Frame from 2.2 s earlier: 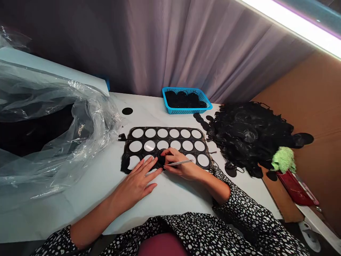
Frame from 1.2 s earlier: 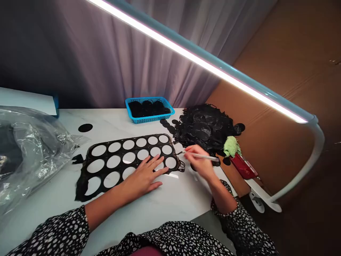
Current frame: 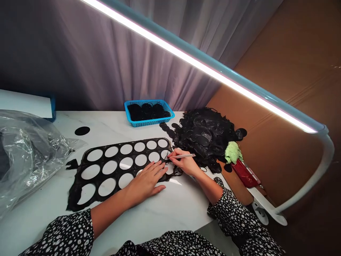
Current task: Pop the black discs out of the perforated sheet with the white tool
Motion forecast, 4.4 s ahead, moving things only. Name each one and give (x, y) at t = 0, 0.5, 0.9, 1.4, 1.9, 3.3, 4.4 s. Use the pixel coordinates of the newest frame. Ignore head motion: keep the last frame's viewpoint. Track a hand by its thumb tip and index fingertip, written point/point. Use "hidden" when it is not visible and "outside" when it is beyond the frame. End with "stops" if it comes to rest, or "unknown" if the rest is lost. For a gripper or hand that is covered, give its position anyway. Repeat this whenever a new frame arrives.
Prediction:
thin white tool: (182, 156) (188, 143) (179, 157) (179, 158) (190, 135) (180, 126) (161, 147)
bunch of thin black rubber rings: (167, 158) (174, 144) (165, 156) (165, 155) hidden (173, 129) hidden
left hand: (165, 187)/(169, 170) (162, 187)/(169, 173) (162, 188)/(169, 173) (163, 188)/(169, 174) (162, 188)/(168, 174) (160, 164)/(161, 153) (148, 165)/(150, 155)
right hand: (171, 158)/(173, 161) (178, 143)/(179, 147) (168, 160)/(169, 163) (167, 160)/(170, 163) (184, 133)/(182, 135) (177, 126)/(176, 128) (151, 151)/(154, 153)

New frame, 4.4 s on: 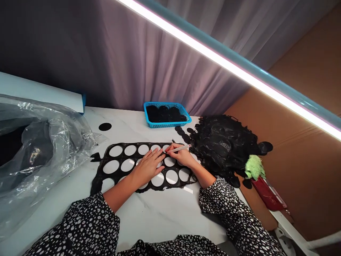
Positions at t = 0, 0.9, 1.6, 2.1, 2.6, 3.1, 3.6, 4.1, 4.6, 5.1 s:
thin white tool: (178, 149) (190, 147) (181, 165) (207, 142) (190, 180) (184, 201) (192, 155) (175, 186) (186, 156) (171, 159)
bunch of thin black rubber rings: hidden (175, 149) (168, 159) (190, 143) (173, 177) (171, 176) (174, 162) (159, 179) (179, 149) (155, 162)
left hand: (163, 166)/(165, 156) (162, 168)/(166, 159) (162, 178)/(167, 169) (163, 179)/(168, 169) (163, 198)/(171, 186) (162, 198)/(170, 187) (158, 202)/(166, 185) (149, 203)/(159, 190) (146, 202)/(157, 191) (153, 187)/(156, 173)
right hand: (168, 152)/(171, 155) (176, 149)/(180, 151) (169, 167)/(172, 170) (192, 140)/(196, 144) (175, 183)/(181, 186) (173, 183)/(175, 188) (176, 159)/(182, 161) (160, 188)/(167, 190) (180, 154)/(180, 158) (158, 165)/(164, 165)

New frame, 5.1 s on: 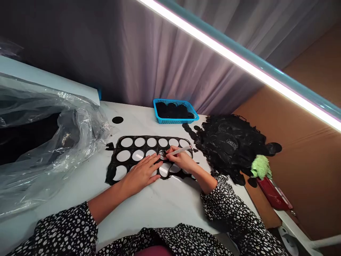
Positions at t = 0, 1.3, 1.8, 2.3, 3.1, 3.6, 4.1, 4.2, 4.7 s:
thin white tool: (179, 151) (190, 134) (176, 144) (182, 129) (163, 142) (169, 135) (173, 127) (162, 130) (149, 144)
bunch of thin black rubber rings: (164, 153) (173, 137) (165, 143) (175, 128) (150, 143) (164, 132) (156, 132) (148, 136) (137, 145)
left hand: (160, 175)/(164, 163) (162, 160)/(163, 149) (161, 161)/(163, 150) (160, 162)/(162, 150) (151, 162)/(150, 151) (151, 162)/(151, 152) (142, 160)/(141, 149) (139, 161)/(139, 150) (139, 162)/(138, 151)
right hand: (166, 155)/(171, 156) (174, 137)/(179, 138) (165, 147)/(169, 148) (178, 129)/(178, 132) (151, 147)/(157, 148) (167, 133)/(169, 136) (157, 130)/(164, 131) (148, 135)/(155, 136) (137, 149)/(143, 150)

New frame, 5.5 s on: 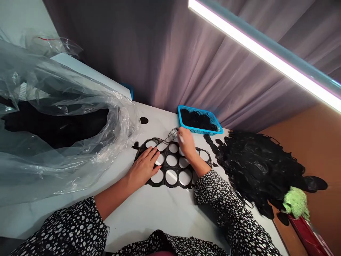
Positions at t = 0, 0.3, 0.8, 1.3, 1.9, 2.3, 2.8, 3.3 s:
thin white tool: (181, 139) (182, 132) (161, 145) (161, 147) (161, 150) (167, 139) (170, 146) (160, 160)
bunch of thin black rubber rings: (173, 134) (166, 137) (149, 144) (148, 145) (149, 145) (159, 133) (154, 149) (147, 156)
left hand: (160, 164)/(160, 153) (155, 163)/(154, 151) (151, 163)/(150, 152) (150, 163)/(149, 152) (150, 163)/(149, 152) (149, 163)/(149, 153) (145, 175)/(146, 163) (143, 178)/(145, 167)
right hand: (178, 136)/(178, 139) (168, 134)/(173, 135) (150, 148)/(155, 150) (150, 149)/(154, 151) (151, 150)/(154, 152) (164, 136)/(164, 138) (155, 150)/(160, 151) (146, 164)/(151, 165)

